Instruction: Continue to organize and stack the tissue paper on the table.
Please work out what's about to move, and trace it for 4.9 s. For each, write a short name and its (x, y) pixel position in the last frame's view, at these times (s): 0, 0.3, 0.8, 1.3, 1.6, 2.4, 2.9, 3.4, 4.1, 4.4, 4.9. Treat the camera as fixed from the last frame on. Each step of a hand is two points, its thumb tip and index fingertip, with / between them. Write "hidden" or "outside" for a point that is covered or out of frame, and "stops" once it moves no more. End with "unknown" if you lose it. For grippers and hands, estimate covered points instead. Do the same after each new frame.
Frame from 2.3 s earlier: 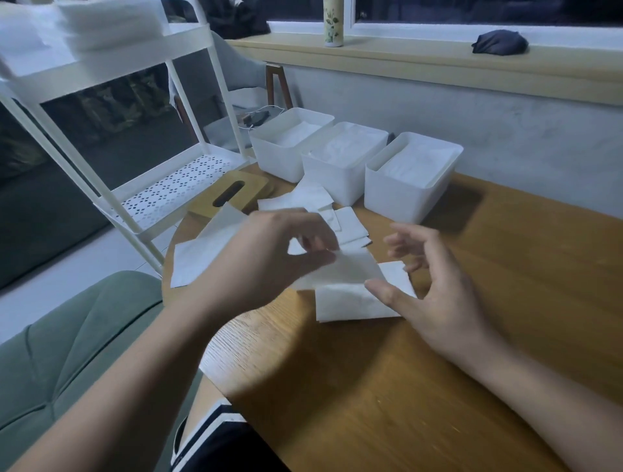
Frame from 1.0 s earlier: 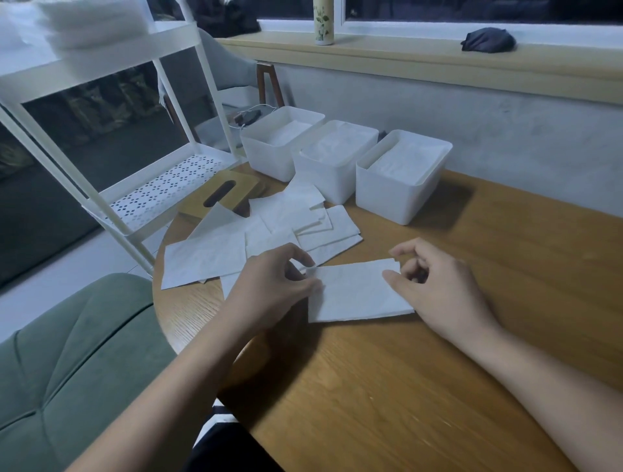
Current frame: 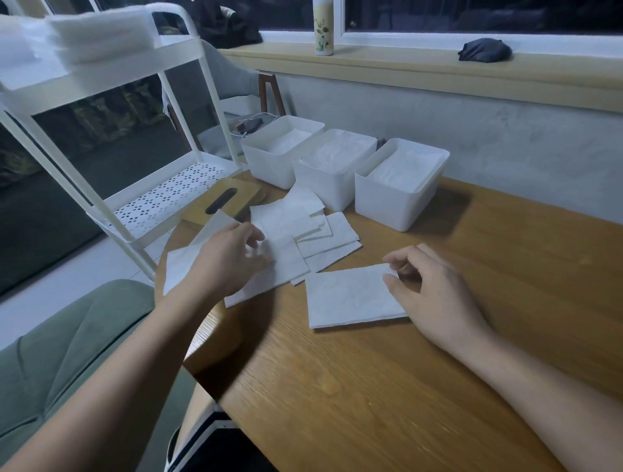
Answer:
white folded tissue: (271, 267) (271, 268) (322, 258) (355, 272) (356, 278) (353, 293) (356, 294) (356, 294) hidden hidden hidden
white folded tissue: (182, 267) (182, 267) (182, 267) (182, 267) (182, 267) (182, 267) (182, 267) (221, 264) (332, 286) (360, 287) (363, 291)
left hand: (272, 255)/(263, 241) (272, 254)/(263, 249) (317, 248)/(310, 245) (326, 261)/(317, 261) (319, 257)/(316, 262) (309, 278)/(299, 275) (231, 253)/(227, 244) (227, 253)/(219, 249) (336, 272)/(328, 256) (340, 279)/(333, 262) (329, 277)/(321, 267)
right hand: (387, 278)/(386, 267) (387, 278)/(385, 269) (373, 279)/(379, 256) (395, 261)/(397, 268) (394, 259)/(393, 259) (390, 279)/(391, 265) (393, 279)/(392, 270) (394, 279)/(392, 272) (364, 290)/(367, 264) (379, 275)/(389, 288) (391, 276)/(395, 259)

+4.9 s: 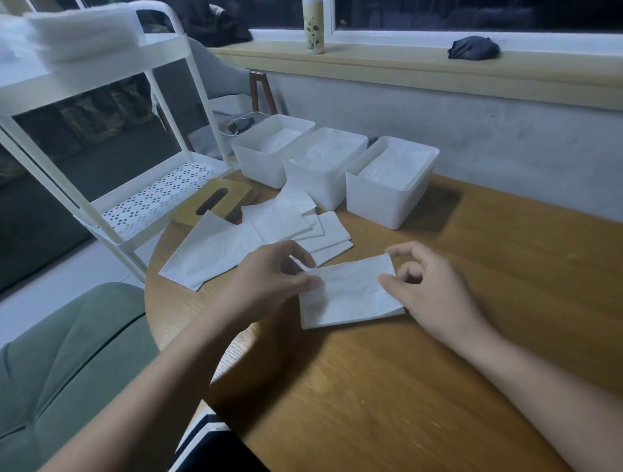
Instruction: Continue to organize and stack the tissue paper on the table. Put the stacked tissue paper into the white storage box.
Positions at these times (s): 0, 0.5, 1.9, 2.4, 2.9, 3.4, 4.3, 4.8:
stack of white tissues: (350, 307) (350, 307) (351, 280) (352, 281) (348, 275) (315, 224) (273, 139) (278, 144)
left hand: (320, 276)/(312, 267) (312, 273)/(305, 265) (330, 243)/(328, 256) (316, 238)/(327, 256) (328, 283)/(328, 250) (293, 216)/(294, 215) (257, 138)/(257, 133) (274, 153)/(273, 141)
right hand: (382, 274)/(386, 257) (385, 277)/(389, 259) (377, 262)/(377, 244) (399, 239)/(377, 250) (366, 296)/(377, 260) (347, 205)/(364, 216) (291, 123)/(296, 121) (278, 152)/(281, 138)

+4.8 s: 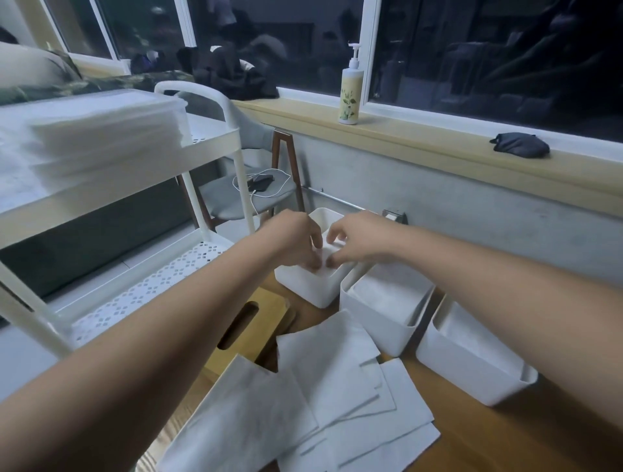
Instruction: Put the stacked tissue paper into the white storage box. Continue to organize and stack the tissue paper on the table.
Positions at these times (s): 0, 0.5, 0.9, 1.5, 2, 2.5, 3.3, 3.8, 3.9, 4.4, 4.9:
white folded tissue: (238, 418) (238, 418) (238, 418) (242, 427) (235, 454) (195, 470) (206, 460) outside outside outside outside
stack of white tissues: hidden hidden hidden hidden outside outside (209, 466) outside outside outside outside
left hand: (321, 263)/(319, 244) (306, 253)/(307, 241) (241, 353)/(239, 343) (224, 416)/(222, 404) (234, 422)/(224, 415) (205, 423)/(193, 435) (207, 422)/(194, 425) (203, 413)/(185, 411) (205, 418)/(191, 407) outside outside
right hand: (327, 264)/(328, 242) (329, 252)/(325, 236) (306, 341)/(302, 329) (269, 401)/(272, 374) (272, 393)/(273, 397) (235, 418)/(242, 411) (246, 387)/(256, 378) (229, 423)/(230, 357) (243, 413)/(238, 374) outside/(404, 468) outside/(461, 463)

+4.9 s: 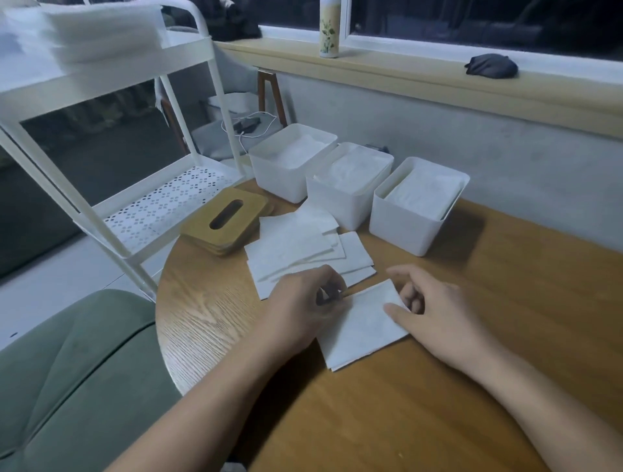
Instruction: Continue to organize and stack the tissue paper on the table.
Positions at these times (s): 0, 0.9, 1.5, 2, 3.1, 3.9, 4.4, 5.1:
white folded tissue: (277, 259) (282, 258) (365, 295) (361, 311) (363, 324) stops
white folded tissue: (297, 226) (297, 226) (297, 226) (297, 226) (297, 226) (316, 218) (339, 245) (364, 283)
left hand: (349, 302)/(344, 293) (270, 267)/(275, 253) (327, 290)/(336, 266) (333, 304)/(323, 276) (293, 262)/(286, 256) (311, 233)/(309, 225) (324, 242)/(323, 241) (338, 293)/(335, 288)
right hand: (388, 306)/(385, 276) (387, 302)/(381, 289) (384, 300)/(388, 264) (388, 298)/(394, 269) (400, 299)/(401, 276) (401, 300)/(398, 295) (405, 289)/(404, 278) (405, 284)/(407, 287)

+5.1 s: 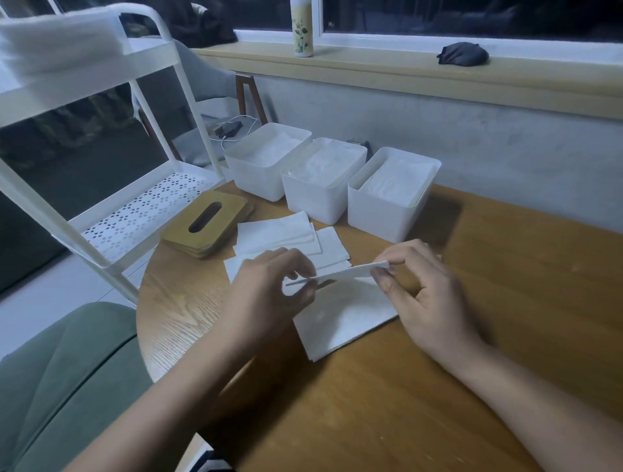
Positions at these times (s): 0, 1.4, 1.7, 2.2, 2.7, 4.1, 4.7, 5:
white folded tissue: (339, 272) (339, 311) (338, 312) (338, 312) (338, 312) (338, 312) hidden hidden
white folded tissue: (274, 230) (274, 230) (274, 230) (287, 229) (287, 233) (307, 266) (341, 309) (340, 310)
left hand: (314, 285)/(310, 279) (298, 301)/(288, 305) (270, 248)/(269, 244) (274, 244)/(268, 241) (261, 237)/(257, 237) (292, 255)/(297, 249) (319, 294)/(311, 293) (310, 294)/(299, 291)
right hand: (378, 271)/(380, 273) (369, 290)/(374, 272) (371, 289)/(372, 277) (372, 285)/(370, 281) (375, 285)/(372, 281) (359, 281)/(368, 242) (370, 281)/(375, 276) (372, 286)/(375, 274)

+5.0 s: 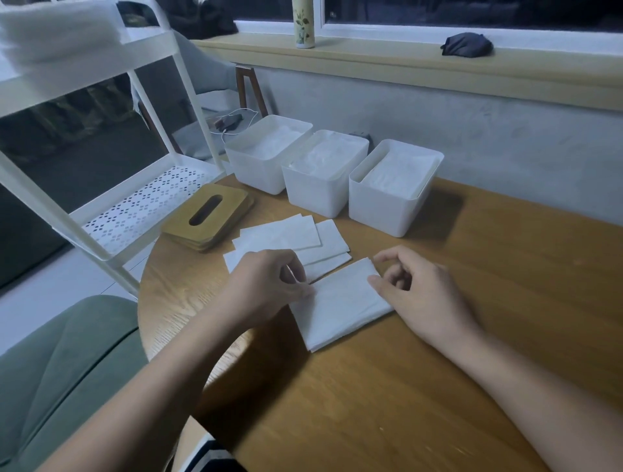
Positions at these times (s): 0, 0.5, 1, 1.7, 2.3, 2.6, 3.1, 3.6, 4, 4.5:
white folded tissue: (281, 236) (294, 235) (292, 231) (335, 286) (339, 301) stops
white folded tissue: (326, 243) (326, 243) (326, 243) (326, 243) (326, 243) (326, 243) (309, 244) (307, 243) (303, 241) (302, 236)
left hand: (311, 286)/(300, 283) (282, 255)/(277, 244) (259, 233)/(263, 231) (317, 264)/(316, 264) (309, 283)/(299, 280) (288, 250)/(285, 246) (286, 241)/(273, 235) (273, 238)/(270, 239) (270, 234)/(266, 233) (272, 225)/(273, 220)

